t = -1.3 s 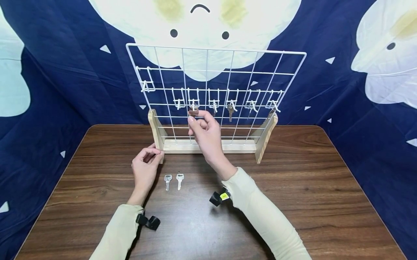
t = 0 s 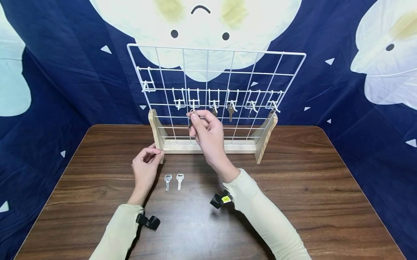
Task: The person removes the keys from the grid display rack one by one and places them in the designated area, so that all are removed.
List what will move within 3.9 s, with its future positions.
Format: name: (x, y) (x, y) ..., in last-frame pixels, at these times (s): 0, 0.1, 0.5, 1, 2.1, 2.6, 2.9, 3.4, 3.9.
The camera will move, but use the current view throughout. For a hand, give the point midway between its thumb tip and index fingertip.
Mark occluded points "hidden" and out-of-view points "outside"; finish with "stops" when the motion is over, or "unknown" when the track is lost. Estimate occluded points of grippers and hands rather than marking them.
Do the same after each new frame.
silver key: (191, 119) (191, 119) (192, 120) (191, 130) (194, 150) (195, 157) (195, 162) (196, 168) (194, 174)
right hand: (184, 115) (184, 116) (184, 118) (185, 126) (188, 144) (188, 151) (189, 155) (188, 162) (186, 167)

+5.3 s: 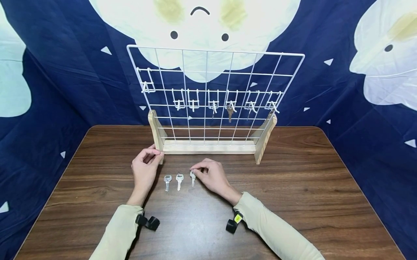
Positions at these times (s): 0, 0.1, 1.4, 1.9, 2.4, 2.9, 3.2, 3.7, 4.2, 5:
right hand: (186, 171) (186, 171) (186, 172) (188, 170) (190, 166) (192, 159) (193, 155) (196, 149) (204, 140) (211, 128)

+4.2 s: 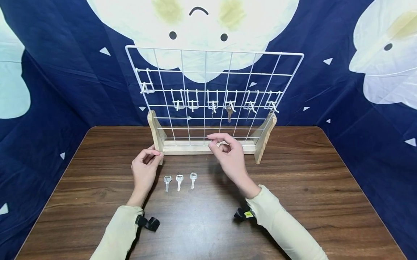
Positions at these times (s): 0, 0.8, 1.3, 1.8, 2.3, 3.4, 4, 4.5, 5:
silver key: (212, 114) (212, 114) (212, 114) (211, 114) (211, 116) (210, 122) (212, 126) (213, 127) (211, 131)
right hand: (203, 141) (211, 128) (208, 120) (203, 119) (206, 117) (206, 120) (207, 116) (209, 117) (206, 123)

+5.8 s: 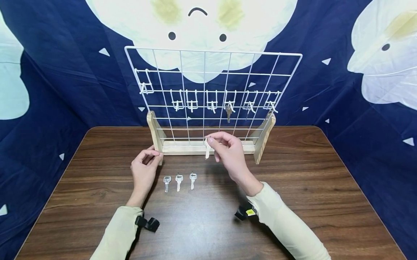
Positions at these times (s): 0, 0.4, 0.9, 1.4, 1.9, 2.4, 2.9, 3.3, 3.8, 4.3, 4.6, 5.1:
silver key: (208, 148) (208, 155) (208, 162) (206, 169) (205, 174) (204, 178) stops
right hand: (202, 140) (202, 147) (202, 156) (199, 163) (198, 168) (197, 172) stops

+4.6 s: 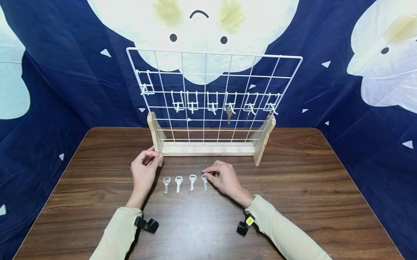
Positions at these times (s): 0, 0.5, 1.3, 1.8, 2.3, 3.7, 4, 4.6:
right hand: (198, 174) (198, 174) (199, 173) (202, 168) (204, 165) (218, 145) (224, 138) (227, 123)

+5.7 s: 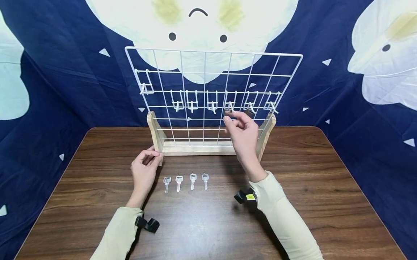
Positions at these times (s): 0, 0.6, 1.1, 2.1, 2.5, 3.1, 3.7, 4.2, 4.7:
silver key: (229, 114) (230, 116) (231, 117) (231, 125) (231, 133) (228, 143) (225, 155) (223, 162) (219, 169)
right hand: (220, 116) (224, 113) (225, 115) (225, 122) (225, 127) (223, 134) (221, 147) (219, 155) (214, 162)

